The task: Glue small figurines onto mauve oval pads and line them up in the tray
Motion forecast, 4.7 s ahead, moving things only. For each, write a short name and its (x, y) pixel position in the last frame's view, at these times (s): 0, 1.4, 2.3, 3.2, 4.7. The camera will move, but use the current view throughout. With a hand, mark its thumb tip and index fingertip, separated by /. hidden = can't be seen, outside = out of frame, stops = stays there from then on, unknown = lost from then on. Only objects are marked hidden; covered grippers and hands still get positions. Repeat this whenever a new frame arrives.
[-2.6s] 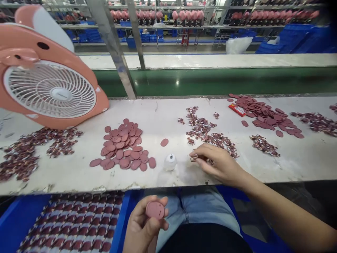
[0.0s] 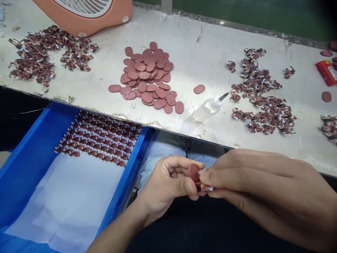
left hand: (200, 187)/(201, 172) (193, 174)/(200, 170) (177, 161)/(188, 163) (135, 147)/(135, 149) (86, 121)/(78, 111)
right hand: (217, 195)/(205, 188) (206, 182)/(198, 183) (194, 168)/(186, 160) (158, 160)/(152, 156) (205, 123)/(227, 98)

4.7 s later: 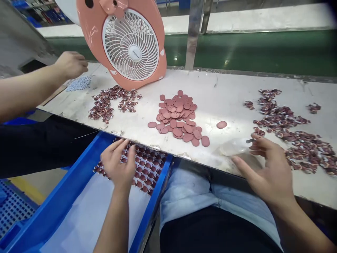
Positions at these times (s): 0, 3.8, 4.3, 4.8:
clear glue bottle with needle tip: (235, 147) hidden (317, 219) (317, 204)
mauve oval pad: hidden (222, 187) (223, 187) (215, 182)
left hand: (132, 149)/(127, 141) (233, 201)/(220, 181) (233, 200)/(221, 181) (220, 192)/(208, 174)

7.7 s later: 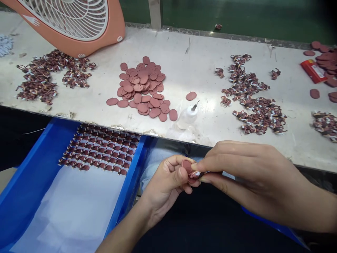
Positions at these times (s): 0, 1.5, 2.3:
mauve oval pad: (189, 169) (179, 167) (164, 135)
small brown and white figurine: (195, 174) (185, 173) (161, 146)
left hand: (185, 167)/(191, 173) (174, 168)/(183, 172) (162, 159)/(155, 152)
right hand: (207, 176)/(196, 175) (194, 173)/(182, 174) (170, 151)/(165, 144)

